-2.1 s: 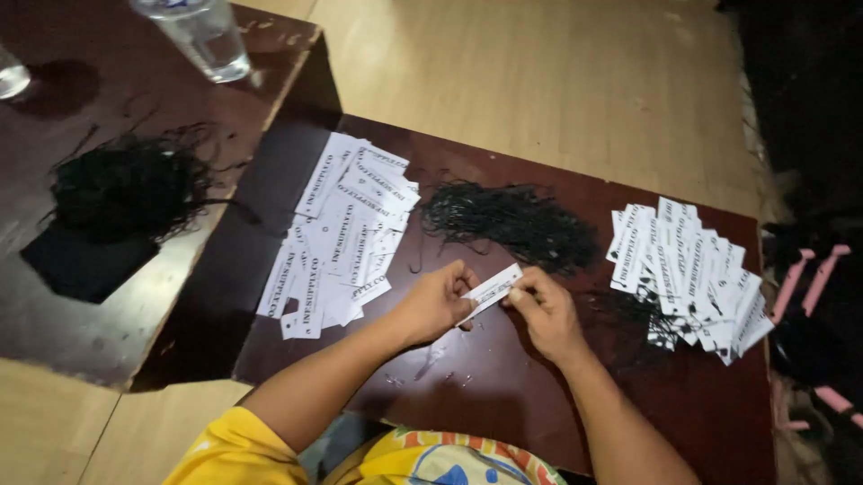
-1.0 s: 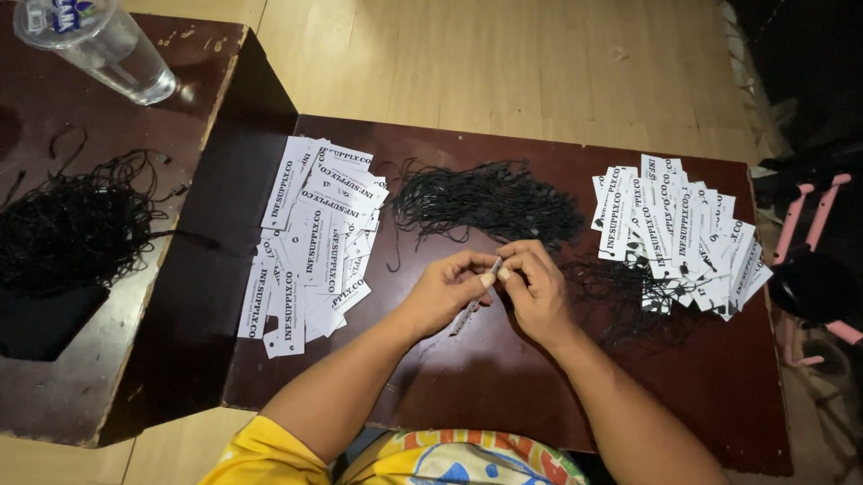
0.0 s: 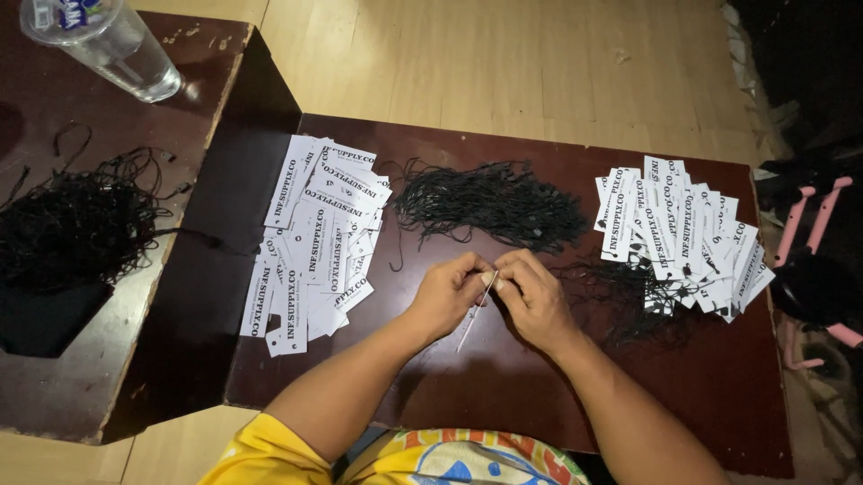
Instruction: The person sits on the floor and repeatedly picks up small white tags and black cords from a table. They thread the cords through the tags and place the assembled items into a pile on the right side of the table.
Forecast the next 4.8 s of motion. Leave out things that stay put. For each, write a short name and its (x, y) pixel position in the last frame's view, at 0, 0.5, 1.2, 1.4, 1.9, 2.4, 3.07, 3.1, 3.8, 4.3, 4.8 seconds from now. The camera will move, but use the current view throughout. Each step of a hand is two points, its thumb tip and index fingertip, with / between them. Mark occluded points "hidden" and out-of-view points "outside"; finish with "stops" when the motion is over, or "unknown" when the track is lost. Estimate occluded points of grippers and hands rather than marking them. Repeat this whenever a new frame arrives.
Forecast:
white printed tag: (476, 311) (473, 314) (473, 315) (473, 315) (482, 317) (486, 317) (478, 317) (482, 316) (475, 317) (472, 288) (475, 277)
thin black cord: (494, 282) (492, 282) (491, 282) (491, 283) (490, 280) (490, 279) (489, 282) (489, 282) (489, 284) (478, 275) (475, 273)
left hand: (486, 277)/(492, 277) (488, 277)/(486, 276) (487, 279)/(485, 280) (487, 279)/(484, 280) (484, 278)/(485, 279) (486, 277)/(485, 278) (485, 275)/(485, 280) (486, 275)/(486, 280) (482, 273)/(482, 283) (468, 249)/(467, 256) (458, 248)/(458, 252)

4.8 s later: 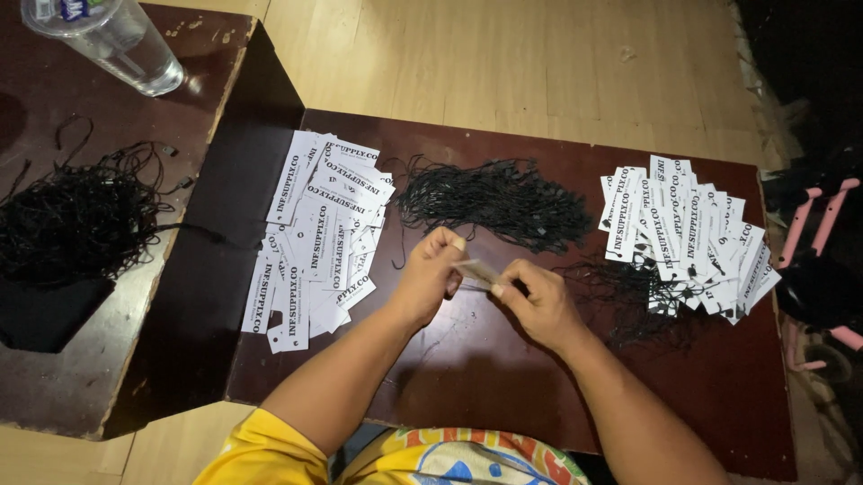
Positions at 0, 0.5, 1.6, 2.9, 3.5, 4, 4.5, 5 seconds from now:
white printed tag: (479, 275) (496, 253) (523, 238) (532, 228) (573, 210) (592, 203) (647, 201) (716, 235)
thin black cord: (479, 271) (496, 288) (486, 265) (500, 282) (521, 278) (530, 279) (565, 279) (623, 276)
left hand: (462, 245)/(461, 250) (496, 295)/(496, 290) (458, 239)/(453, 244) (483, 268)/(476, 275) (502, 288)/(498, 291) (504, 293)/(496, 292) (484, 264)/(486, 251) (481, 261)/(484, 250)
right hand: (497, 282)/(503, 289) (505, 278)/(514, 285) (515, 271)/(518, 270) (528, 258)/(528, 264) (557, 245)/(560, 245) (575, 237)/(581, 236) (645, 234)/(656, 217) (710, 250)/(710, 240)

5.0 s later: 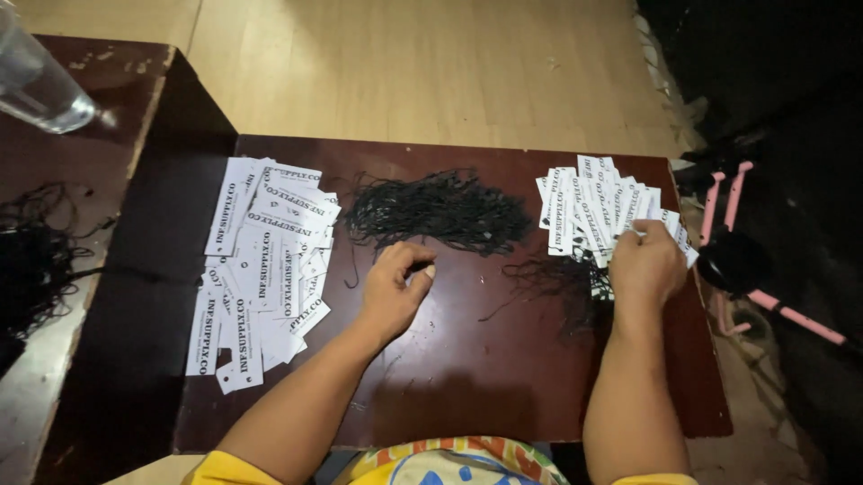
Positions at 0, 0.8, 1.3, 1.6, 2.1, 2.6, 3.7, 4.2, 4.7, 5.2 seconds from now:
white printed tag: (267, 264) (267, 264) (267, 264) (267, 264) (267, 264) (267, 264) (267, 264) (267, 264) (252, 280) (240, 284)
thin black cord: hidden (464, 248) (470, 252) (467, 258) (490, 249) (477, 255) (444, 293) (445, 294) (452, 301) (453, 303)
left hand: (432, 270)/(433, 259) (431, 270)/(433, 261) (433, 271)/(435, 262) (452, 291)/(452, 281) (437, 273)/(443, 246) (437, 267)/(437, 264) (447, 290)/(450, 268) (440, 282)/(436, 268) (291, 265)/(253, 268) (253, 266)/(234, 273)
right hand: (637, 236)/(636, 228) (493, 263)/(487, 254) (487, 256)/(489, 259) (478, 263)/(478, 266) (533, 245)/(526, 237) (515, 248)/(513, 240) (452, 296)/(450, 292) (453, 289)/(454, 294) stops

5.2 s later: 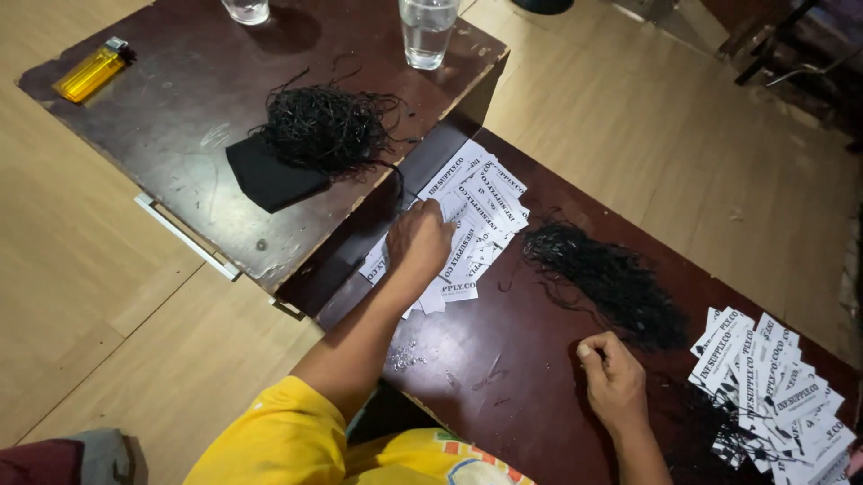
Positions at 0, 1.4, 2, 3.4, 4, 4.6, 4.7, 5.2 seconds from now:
white printed tag: (441, 232) (580, 317) (572, 342) (583, 365) (576, 366) (566, 363) (564, 370) (562, 372)
thin black cord: (580, 358) (591, 354) (589, 348) (601, 348) (600, 343) (595, 347) stops
left hand: (453, 225)/(436, 221) (573, 321)/(589, 294) (580, 334)/(591, 308) (599, 341)/(603, 345) (599, 341)/(597, 346) (593, 328)/(591, 336) (595, 329)/(592, 339) (590, 321)/(586, 330)
right hand: (587, 348)/(582, 354) (600, 343)/(596, 345) (603, 341)/(599, 345) (608, 348)/(608, 351) (597, 350)/(607, 334) (593, 354)/(605, 354) (590, 358)/(600, 350) (588, 355)/(593, 351)

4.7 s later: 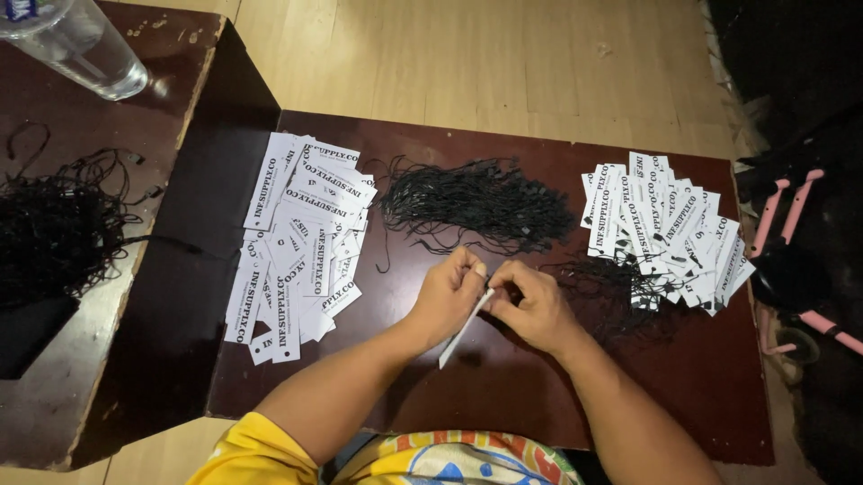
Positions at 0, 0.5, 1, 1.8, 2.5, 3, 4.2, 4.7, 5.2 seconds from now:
white printed tag: (465, 327) (461, 333) (496, 246) (527, 222) (543, 216) (584, 203) (693, 224) (687, 222) (680, 219)
thin black cord: (487, 286) (481, 284) (484, 270) (508, 275) (507, 277) (531, 286) (610, 279) (607, 278) hidden
left hand: (480, 267)/(484, 276) (474, 261)/(476, 270) (458, 246)/(457, 248) (482, 271)/(475, 274) (493, 294)/(489, 295) (483, 275)/(478, 281) (483, 274)/(483, 281) stops
right hand: (487, 298)/(492, 287) (477, 303)/(479, 296) (511, 271)/(519, 264) (535, 245)/(535, 246) (546, 245)/(546, 246) (575, 237)/(582, 236) (692, 253)/(692, 241) (678, 243)/(684, 237) (538, 256)/(534, 250)

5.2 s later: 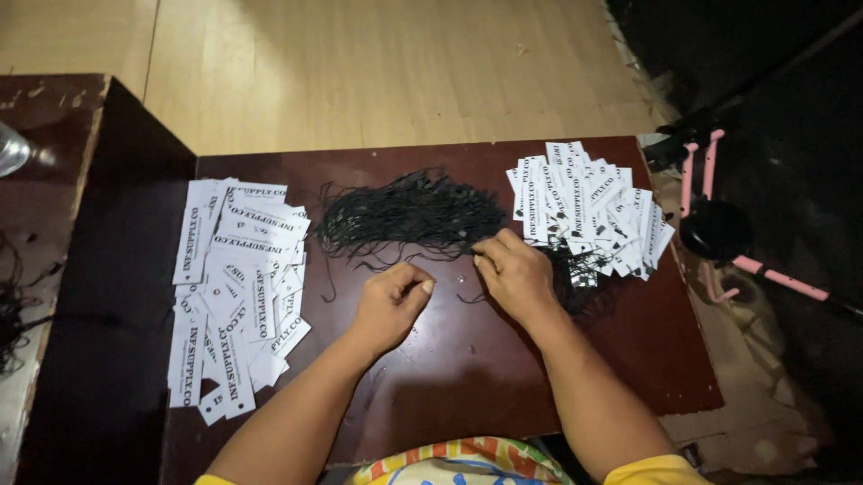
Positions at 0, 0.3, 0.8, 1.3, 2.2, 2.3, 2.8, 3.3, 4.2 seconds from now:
thin black cord: (438, 251) (438, 251) (437, 251) (444, 268) (456, 249) (443, 257) (432, 290) (431, 287) (445, 301)
left hand: (430, 282)/(431, 286) (432, 284)/(432, 285) (431, 285)/(433, 274) (431, 282)/(428, 273) (400, 262)/(399, 250) (404, 264)/(404, 257) (429, 291)/(428, 271) (431, 288)/(437, 266) (277, 290)/(232, 292)
right hand: (480, 257)/(475, 252) (467, 259)/(470, 260) (473, 254)/(466, 247) (465, 265)/(458, 263) (518, 247)/(510, 235) (498, 260)/(485, 248) (438, 298)/(431, 282) (433, 292)/(431, 295) (440, 289)/(441, 293)

